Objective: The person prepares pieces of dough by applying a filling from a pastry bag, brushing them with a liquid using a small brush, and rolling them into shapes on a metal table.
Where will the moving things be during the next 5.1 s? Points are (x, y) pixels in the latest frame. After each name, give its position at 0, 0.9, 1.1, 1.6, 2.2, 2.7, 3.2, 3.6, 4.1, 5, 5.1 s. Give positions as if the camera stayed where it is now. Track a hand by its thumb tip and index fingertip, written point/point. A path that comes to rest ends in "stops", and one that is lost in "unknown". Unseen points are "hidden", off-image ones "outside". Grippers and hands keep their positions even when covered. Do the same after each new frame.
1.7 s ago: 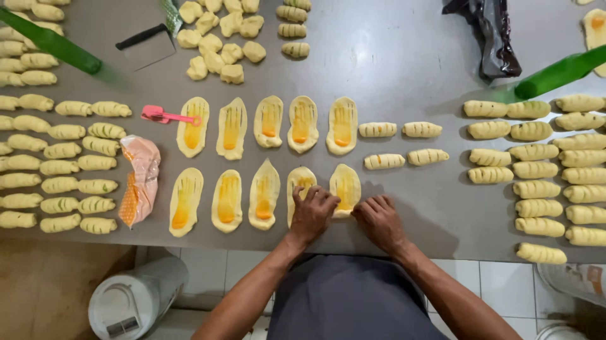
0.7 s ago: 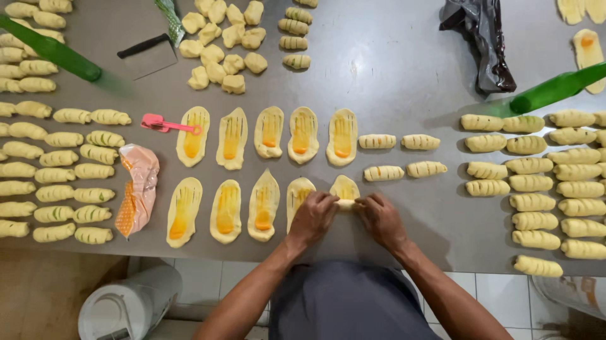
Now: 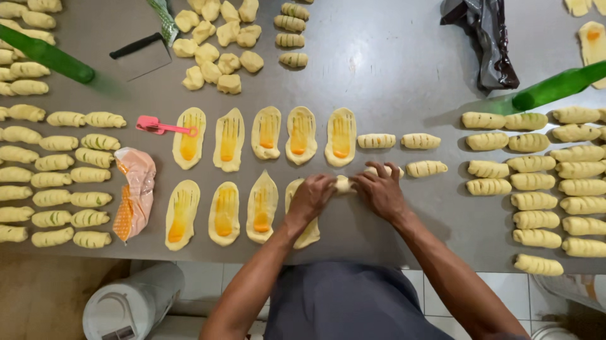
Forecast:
slit dough piece with orange filling: (343, 184) (341, 175) (343, 173) (348, 174) (387, 200) stops
slit dough piece with orange filling: (340, 137) (340, 137) (340, 137) (340, 137) (340, 137) (342, 129) (342, 126) (342, 120) (343, 110) (340, 98) (340, 118)
left hand: (336, 188)/(338, 182) (337, 177)/(337, 168) (338, 181)/(336, 167) (346, 183)/(345, 168) (332, 172)/(331, 161) (336, 146)/(336, 144) (336, 140)/(337, 134) (330, 122)/(335, 118) (333, 110)/(334, 106) (334, 106)/(338, 94) (332, 130)/(337, 115)
right hand: (353, 183)/(353, 180) (353, 175)/(353, 172) (354, 175)/(352, 171) (361, 179)/(358, 170) (361, 180)/(367, 169) (345, 158)/(344, 151) (348, 143)/(347, 135) (352, 120)/(352, 120) (353, 106)/(350, 103) (352, 103)/(344, 92) (350, 127)/(343, 114)

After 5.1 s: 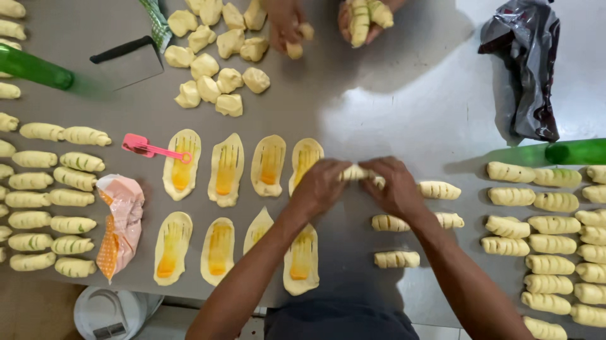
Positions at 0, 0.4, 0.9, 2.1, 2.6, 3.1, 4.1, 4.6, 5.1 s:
slit dough piece with orange filling: (355, 173) (326, 207) (343, 205) stops
slit dough piece with orange filling: (306, 159) (306, 159) (314, 161) (315, 148) (315, 138) (308, 143) stops
slit dough piece with orange filling: (301, 260) (301, 260) (301, 260) (301, 260) (301, 260) (301, 260) (299, 245) (299, 239) (298, 232)
left hand: (344, 185)/(352, 167) (294, 205)/(293, 191) (292, 184)/(294, 183) (297, 144)/(301, 133) (301, 135)/(305, 124) (280, 300)/(293, 263) (293, 282)/(293, 268) (288, 262)/(293, 252) (284, 243)/(289, 235)
right hand: (366, 181)/(359, 165) (318, 213)/(323, 201) (310, 191)/(306, 188) (319, 144)/(319, 136) (319, 132)/(321, 121) (304, 299)/(307, 277) (302, 278)/(303, 269) (303, 258)/(305, 249) (307, 239)/(305, 230)

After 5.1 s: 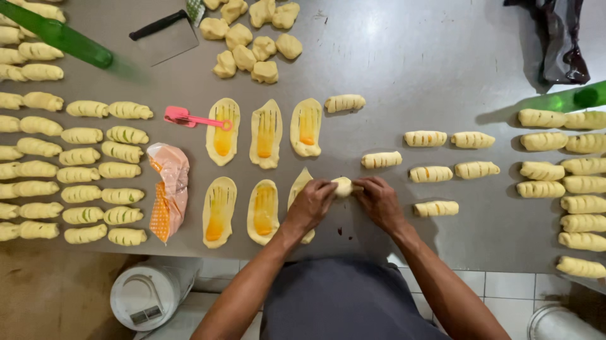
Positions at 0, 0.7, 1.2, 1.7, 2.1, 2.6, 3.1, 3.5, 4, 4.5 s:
slit dough piece with orange filling: (343, 187) (343, 179) (370, 193) stops
slit dough piece with orange filling: (300, 189) (300, 189) (300, 189) (300, 189) (300, 202) (301, 198) (301, 191) (302, 185) (305, 176) (307, 170)
left hand: (334, 194)/(338, 186) (338, 189)/(337, 171) (358, 206)/(364, 188) (291, 255)/(292, 217) (296, 227)/(294, 224) (286, 213)/(294, 210) (284, 202)/(291, 195) (290, 183)/(294, 175) (289, 177)/(296, 168) (298, 179)/(299, 164)
right hand: (354, 191)/(352, 182) (351, 191)/(352, 172) (385, 204)/(381, 191) (313, 248)/(316, 230) (302, 235)/(299, 230) (310, 216)/(306, 213) (313, 205)/(310, 199) (314, 186)/(312, 180) (315, 178)/(312, 168) (311, 179)/(306, 165)

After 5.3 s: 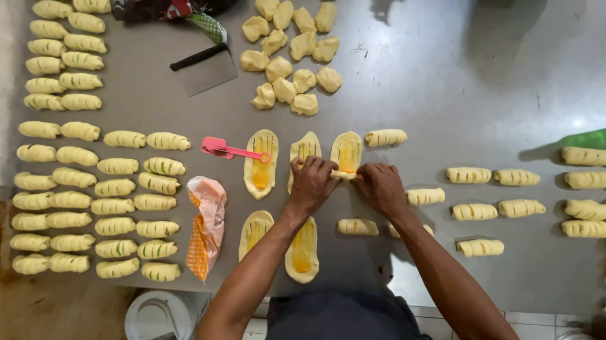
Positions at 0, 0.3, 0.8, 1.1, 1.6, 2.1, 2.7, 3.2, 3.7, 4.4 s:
slit dough piece with orange filling: (385, 138) (385, 138) (385, 138) (385, 138) (385, 138) (385, 138) (385, 138) (379, 136) (381, 141) (100, 112)
slit dough piece with orange filling: (347, 156) (345, 151) (345, 147) (343, 142) (345, 134) (344, 132) (344, 130) (352, 129) (325, 141) (92, 215)
left hand: (339, 178)/(335, 169) (340, 171)/(344, 163) (335, 161)/(340, 154) (331, 144)/(337, 136) (333, 133)/(336, 127) (335, 142)/(341, 124) (336, 136)/(341, 119) (357, 133)/(355, 120) (319, 135)/(318, 122) (79, 214)/(81, 203)
right hand: (356, 181)/(359, 175) (352, 177)/(350, 164) (354, 159)/(354, 152) (357, 141)/(356, 135) (353, 123)/(353, 119) (353, 124)/(351, 119) (356, 121)/(352, 117) (382, 142)/(376, 127) (380, 142)/(372, 136) (84, 121)/(87, 107)

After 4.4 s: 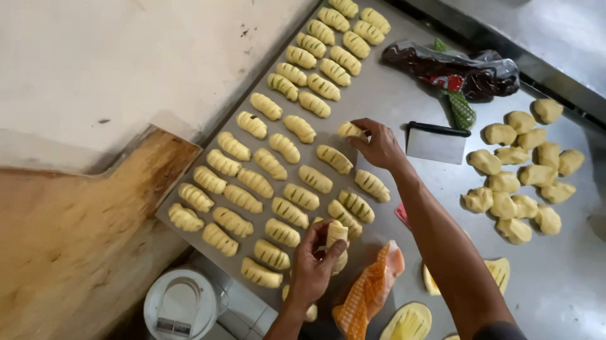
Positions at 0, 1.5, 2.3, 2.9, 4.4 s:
slit dough piece with orange filling: (336, 241) (355, 111) (369, 121) stops
left hand: (342, 241)/(336, 224) (338, 207)/(337, 194) outside outside outside
right hand: (350, 138)/(351, 124) (360, 115)/(369, 85) outside outside outside

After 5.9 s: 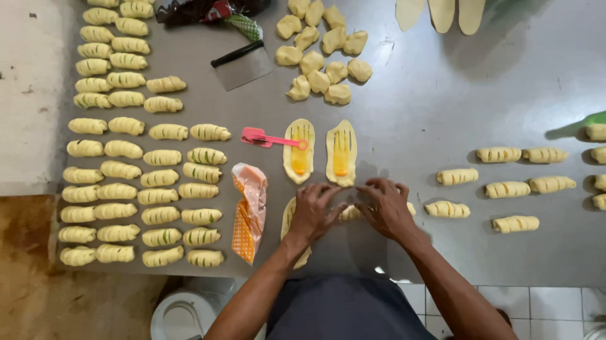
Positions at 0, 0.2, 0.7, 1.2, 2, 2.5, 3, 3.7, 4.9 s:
slit dough piece with orange filling: (341, 153) (341, 153) (342, 147) (342, 142) (344, 134) (344, 127) (343, 118) (318, 116) (141, 72)
left hand: (346, 205)/(341, 190) (340, 188)/(335, 175) (340, 177)/(339, 168) (341, 174)/(341, 161) (335, 140)/(336, 133) (336, 123)/(338, 116) (333, 114)/(334, 100) (279, 219)/(279, 207) (147, 205)/(155, 194)
right hand: (359, 206)/(358, 190) (349, 186)/(354, 178) (348, 181)/(349, 171) (350, 173)/(348, 161) (353, 137)/(356, 125) (355, 119)/(355, 113) (354, 107)/(349, 103) (310, 117)/(308, 108) (144, 90)/(135, 80)

